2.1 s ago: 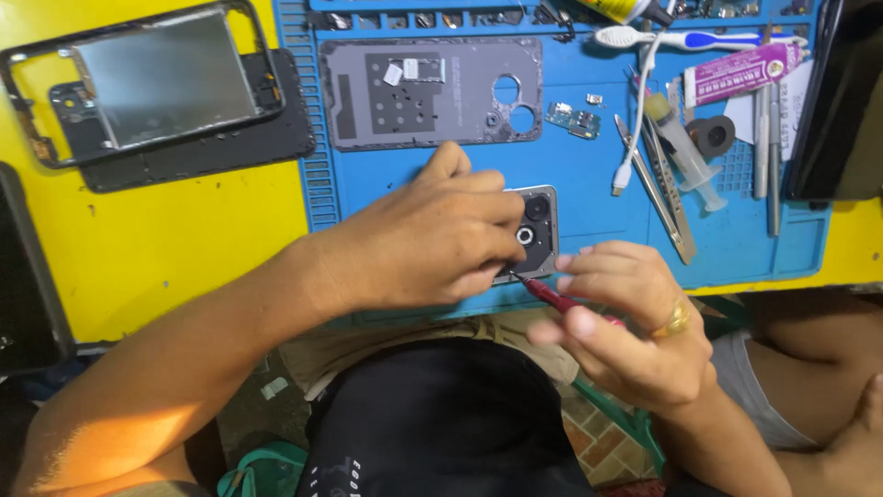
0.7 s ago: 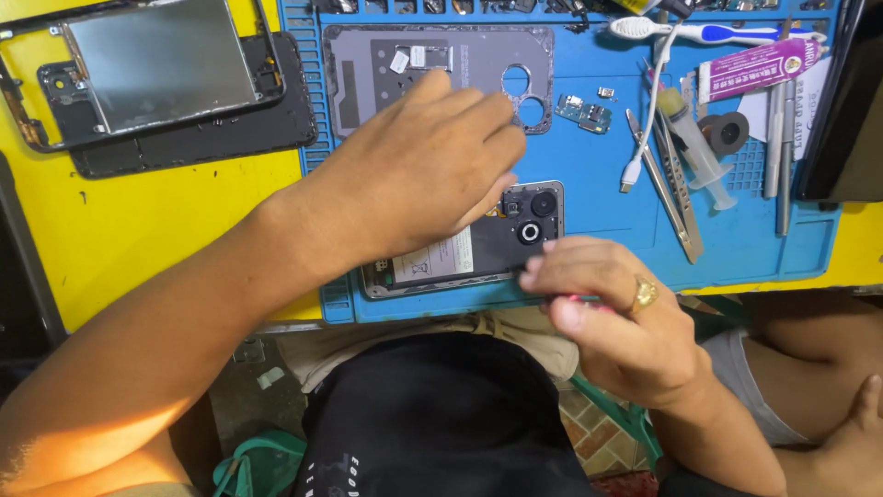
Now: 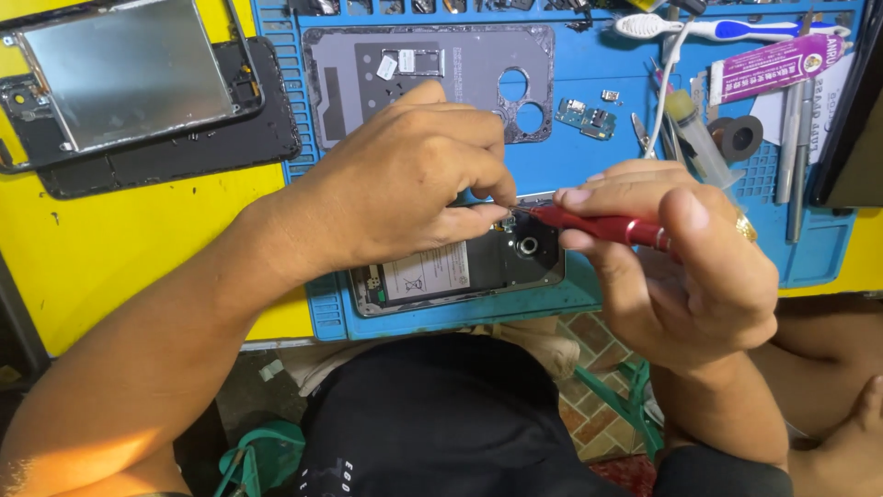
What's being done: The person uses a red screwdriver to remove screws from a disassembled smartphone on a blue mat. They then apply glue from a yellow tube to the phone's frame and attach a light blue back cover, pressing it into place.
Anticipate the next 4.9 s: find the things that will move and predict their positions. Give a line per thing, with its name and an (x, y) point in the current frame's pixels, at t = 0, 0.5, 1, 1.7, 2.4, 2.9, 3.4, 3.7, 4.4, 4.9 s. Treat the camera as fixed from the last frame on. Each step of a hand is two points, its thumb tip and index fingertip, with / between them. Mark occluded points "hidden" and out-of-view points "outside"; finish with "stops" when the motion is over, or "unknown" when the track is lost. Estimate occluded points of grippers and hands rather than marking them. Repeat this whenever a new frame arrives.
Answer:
red screwdriver: (607, 228) (575, 220) (540, 236) (563, 208) (558, 223) (535, 223) (680, 196) (780, 173) (631, 144) (606, 211)
opened smartphone with exposed battery: (459, 262) (459, 262) (459, 262) (459, 262) (459, 262) (459, 262) (483, 259) (496, 253) (521, 272) (521, 272)
left hand: (505, 216)/(497, 206) (507, 218)/(502, 211) (492, 216)/(501, 208) (498, 206)/(501, 205) (496, 205)/(501, 200) (490, 206)/(498, 210) (501, 259)/(467, 223) (469, 313)/(514, 203) (376, 92)/(386, 127) (468, 147)/(438, 142)
right hand: (579, 222)/(684, 203) (589, 226)/(633, 204) (519, 252)/(551, 257) (549, 217)/(589, 175) (534, 232)/(556, 199) (530, 233)/(540, 205) (633, 197)/(767, 144) (721, 178)/(866, 117) (599, 157)/(667, 77) (580, 216)/(661, 189)

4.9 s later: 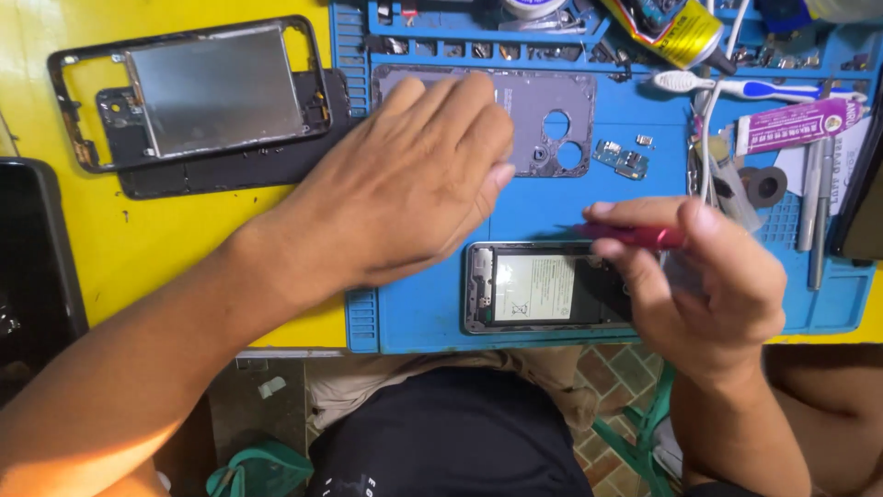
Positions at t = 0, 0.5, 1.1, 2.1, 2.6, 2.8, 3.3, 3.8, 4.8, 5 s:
red screwdriver: (637, 236) (583, 273) (552, 296) (525, 263) (542, 278) (528, 257) (526, 263) (552, 295) (539, 318) (536, 313)
left hand: (507, 170)/(479, 163) (489, 248)/(484, 247) (480, 254)/(478, 259) (427, 159)/(413, 207) (477, 242)/(450, 238) (482, 245)/(459, 244) (473, 249)/(458, 253) (484, 276)/(460, 274) (480, 263)/(476, 267) (488, 266)/(476, 249)
right hand: (608, 241)/(696, 215) (565, 279)/(600, 242) (548, 313)/(514, 254) (521, 261)/(521, 268) (539, 299)/(521, 247) (554, 274)/(583, 272) (522, 273)/(517, 251) (536, 309)/(574, 278) (532, 342)/(510, 287) (535, 322)/(503, 286)

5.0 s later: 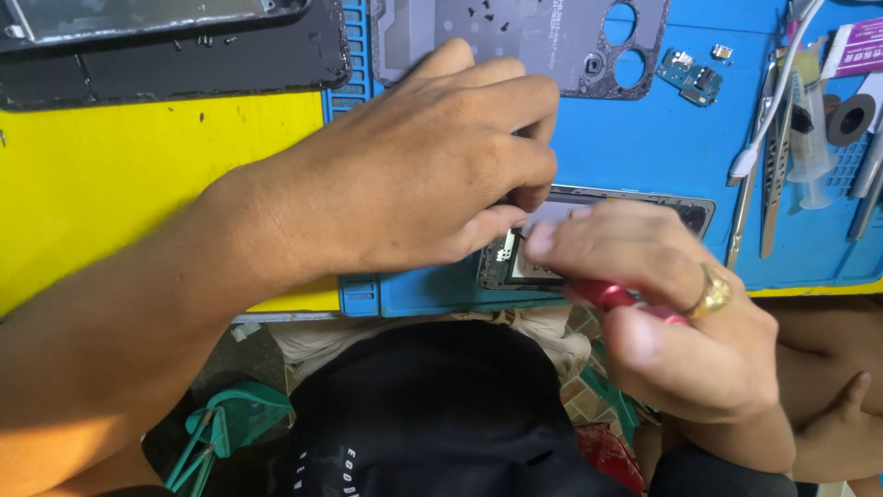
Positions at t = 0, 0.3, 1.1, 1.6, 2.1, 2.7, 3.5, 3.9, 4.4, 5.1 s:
red screwdriver: (604, 293) (600, 287) (575, 267) (583, 285) (614, 283) (755, 176) (644, 128) (682, 218) (655, 343) (602, 318)
left hand: (522, 223)/(511, 203) (522, 220)/(517, 210) (520, 222)/(512, 216) (522, 227)/(513, 217) outside/(440, 8) outside (536, 215)/(542, 195) (535, 206)/(556, 203) (520, 252)/(536, 250) (504, 248)/(521, 256)
right hand: (608, 306)/(554, 254) (577, 290)/(558, 263) (544, 297)/(575, 252) (580, 314)/(549, 252) (595, 281)/(715, 296) (688, 165)/outside (601, 154)/(712, 46) (625, 232)/(797, 186) (644, 334)/(753, 397) (562, 305)/(613, 341)

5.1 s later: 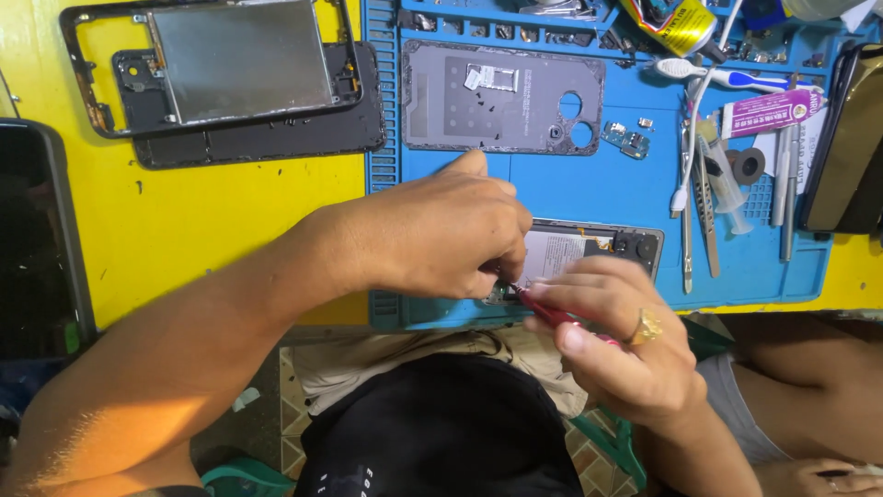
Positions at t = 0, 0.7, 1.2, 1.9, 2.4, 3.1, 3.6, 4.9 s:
red screwdriver: (559, 318) (563, 323) (570, 318) (556, 315) (593, 256) (525, 228) (515, 225) (563, 229)
left hand: (487, 282)/(502, 289) (477, 113)/(466, 101) (482, 86)/(481, 113) (481, 274)/(487, 261) (497, 251)/(483, 246) (480, 238)/(492, 234) (489, 248)/(474, 227) (485, 210)/(466, 184)
right hand: (532, 317)/(561, 325) (554, 338)/(535, 334) (550, 337)/(544, 328) (523, 322)/(526, 315) (561, 261)/(667, 234) (550, 240)/(555, 216) (520, 243)/(528, 220) (538, 240)/(604, 197)

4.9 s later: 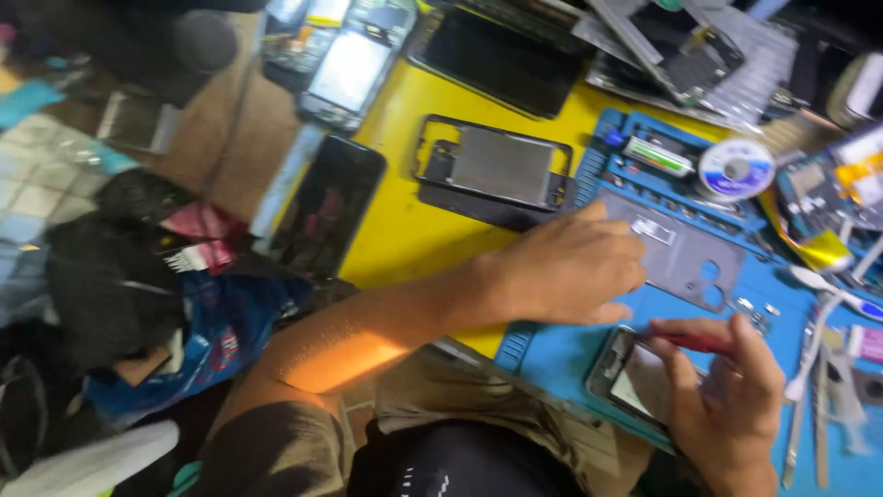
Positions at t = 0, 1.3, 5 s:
red screwdriver: (694, 341) (786, 333) hidden
left hand: (623, 312)/(615, 288) (278, 223)/(266, 172) (352, 246)/(263, 166)
right hand: (664, 348)/(740, 324) (759, 333)/(765, 328) unknown

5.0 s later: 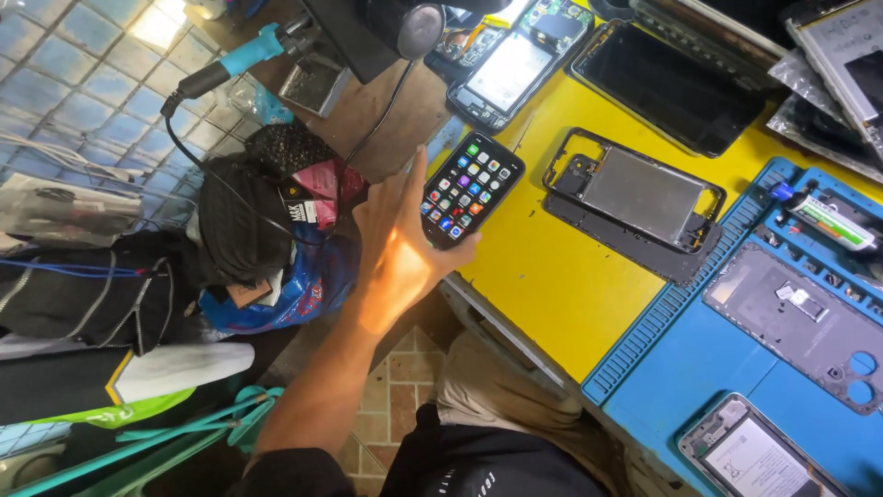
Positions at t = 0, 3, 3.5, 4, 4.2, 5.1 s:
red screwdriver: hidden hidden outside outside outside (871, 494)
left hand: (473, 239)/(417, 148) (451, 245)/(398, 155) (673, 328)/(672, 322) (757, 316)/(752, 341) (791, 320)/(788, 337) (748, 419)/(740, 409)

